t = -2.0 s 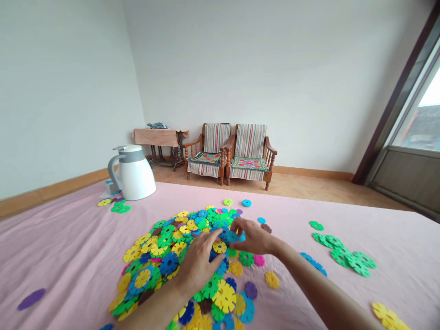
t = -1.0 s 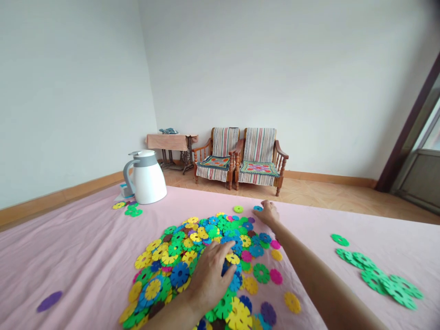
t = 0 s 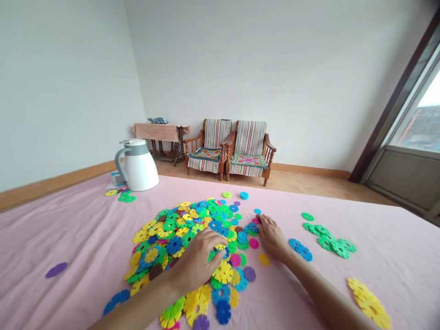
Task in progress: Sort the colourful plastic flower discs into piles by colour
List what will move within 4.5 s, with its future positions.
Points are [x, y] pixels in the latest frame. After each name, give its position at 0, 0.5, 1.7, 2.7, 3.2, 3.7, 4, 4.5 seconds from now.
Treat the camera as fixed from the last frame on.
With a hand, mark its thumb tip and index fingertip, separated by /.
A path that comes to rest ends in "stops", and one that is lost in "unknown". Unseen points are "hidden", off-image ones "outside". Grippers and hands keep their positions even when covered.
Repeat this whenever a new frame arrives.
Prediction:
left hand: [224, 251]/[230, 248] [239, 242]/[245, 241] [205, 205]/[207, 208] [223, 291]/[237, 267] [221, 242]/[217, 247] [216, 240]/[228, 231] [220, 247]/[226, 234] [218, 240]/[221, 229]
right hand: [258, 225]/[255, 216] [247, 241]/[239, 239] [161, 306]/[159, 295] [263, 239]/[256, 237] [267, 236]/[260, 234] [266, 238]/[259, 237] stops

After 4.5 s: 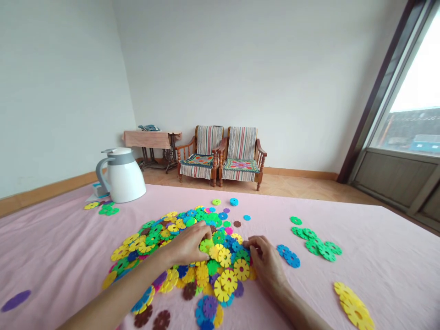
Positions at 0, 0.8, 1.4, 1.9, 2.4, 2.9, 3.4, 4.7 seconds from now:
lime green flower disc: [206, 246] [213, 217] [216, 201] [216, 201] [216, 201] [216, 201] [216, 201] hidden
lime green flower disc: hidden hidden hidden hidden hidden [180, 263] [180, 261] [217, 200]

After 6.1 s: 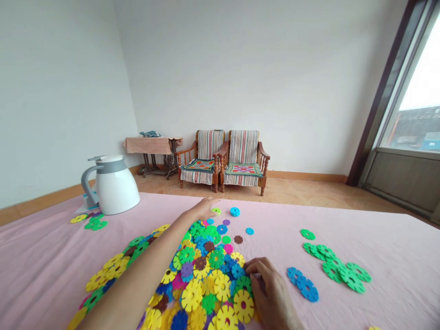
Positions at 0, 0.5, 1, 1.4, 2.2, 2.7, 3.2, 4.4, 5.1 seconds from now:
large blue flower disc: outside outside outside outside outside outside outside [165, 326] [165, 326]
left hand: [217, 216]/[222, 203] [167, 290]/[178, 236] [184, 289]/[195, 236] outside/[112, 295] [195, 298]/[202, 245] outside outside [134, 305]/[145, 286] unknown

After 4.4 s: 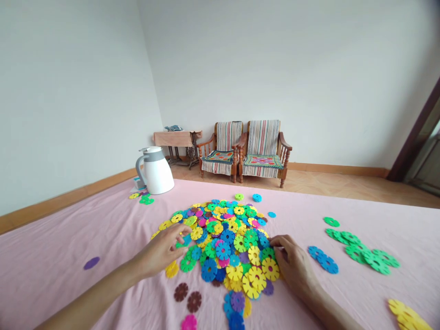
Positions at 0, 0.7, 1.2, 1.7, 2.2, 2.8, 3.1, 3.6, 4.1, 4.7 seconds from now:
lime green flower disc: [190, 221] [190, 221] [190, 221] [190, 221] [225, 196] [240, 195] [240, 194] [242, 196] [240, 196] [238, 196]
right hand: [280, 251]/[271, 249] [280, 251]/[271, 249] [280, 251]/[270, 248] [271, 251]/[263, 241] [275, 241]/[269, 237] [271, 240]/[267, 245] [271, 240]/[267, 246] [271, 241]/[267, 246] [272, 242]/[268, 247] [275, 244]/[269, 247]

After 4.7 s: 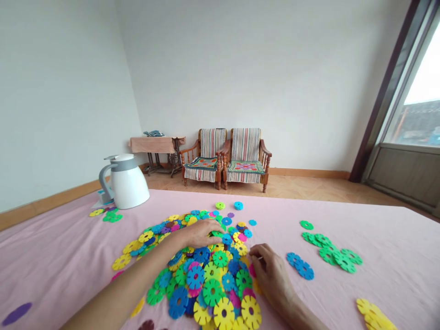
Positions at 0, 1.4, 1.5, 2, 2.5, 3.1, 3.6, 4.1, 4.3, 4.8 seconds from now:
left hand: [223, 242]/[227, 235] [179, 241]/[184, 240] [179, 242]/[184, 240] [178, 240]/[182, 239] [178, 240]/[183, 240] [178, 241]/[183, 242] [178, 239]/[184, 238] [190, 268]/[191, 272] [183, 310]/[178, 303] [180, 280]/[190, 273]
right hand: [255, 256]/[249, 260] [248, 229]/[249, 221] [245, 230]/[244, 223] [246, 212]/[242, 201] [233, 205]/[233, 201] [230, 205]/[231, 202] [247, 247]/[240, 242] [254, 282]/[246, 279] stops

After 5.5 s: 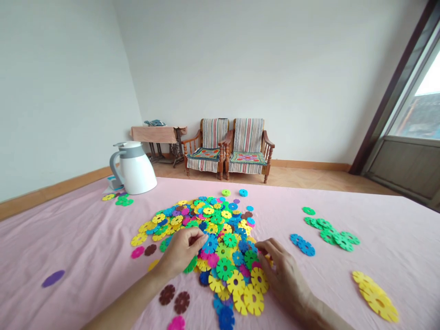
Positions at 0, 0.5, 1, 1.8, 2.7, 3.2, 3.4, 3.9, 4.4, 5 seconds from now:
large blue flower disc: [210, 244] [223, 255] [238, 281] hidden [300, 235] [295, 234] stops
blue flower disc: hidden hidden hidden hidden hidden [247, 246] [244, 245] [281, 224] [300, 237] [300, 237]
left hand: [209, 235]/[200, 250] [223, 251]/[216, 259] [238, 275]/[231, 279] [221, 257]/[221, 262] [223, 252]/[223, 256] [197, 227]/[199, 222] [192, 221]/[192, 217] [193, 223]/[194, 219] stops
right hand: [262, 254]/[254, 252] [258, 264]/[247, 253] [239, 301]/[233, 268] unknown

